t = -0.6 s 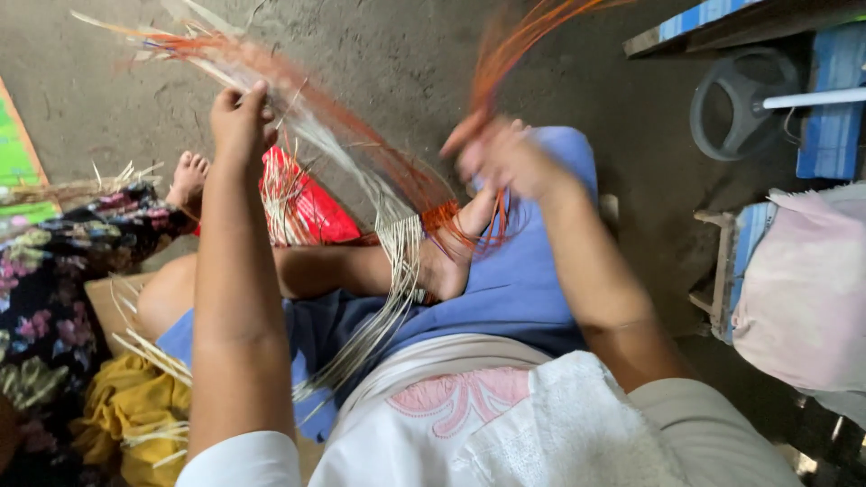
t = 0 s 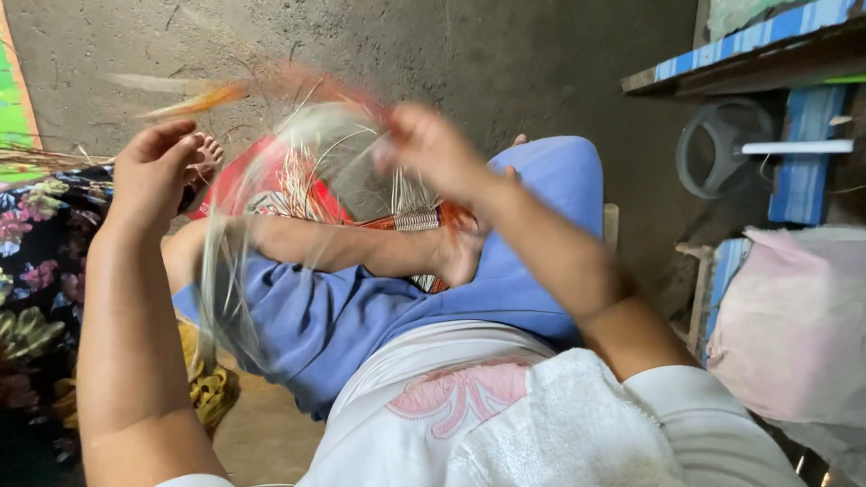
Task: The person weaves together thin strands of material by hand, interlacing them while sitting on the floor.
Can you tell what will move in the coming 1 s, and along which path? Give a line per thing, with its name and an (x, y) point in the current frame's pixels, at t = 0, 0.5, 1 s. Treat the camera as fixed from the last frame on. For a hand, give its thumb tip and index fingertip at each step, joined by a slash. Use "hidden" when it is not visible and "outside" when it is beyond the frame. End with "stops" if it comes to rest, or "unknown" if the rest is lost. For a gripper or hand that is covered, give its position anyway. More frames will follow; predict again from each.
partly woven bundle of white and orange strands: (386, 169) (472, 151) (464, 203)
left hand: (197, 138)/(198, 128) (526, 122)/(490, 45) (615, 292)/(620, 292)
right hand: (380, 153)/(371, 130) outside (490, 55)/(494, 27)

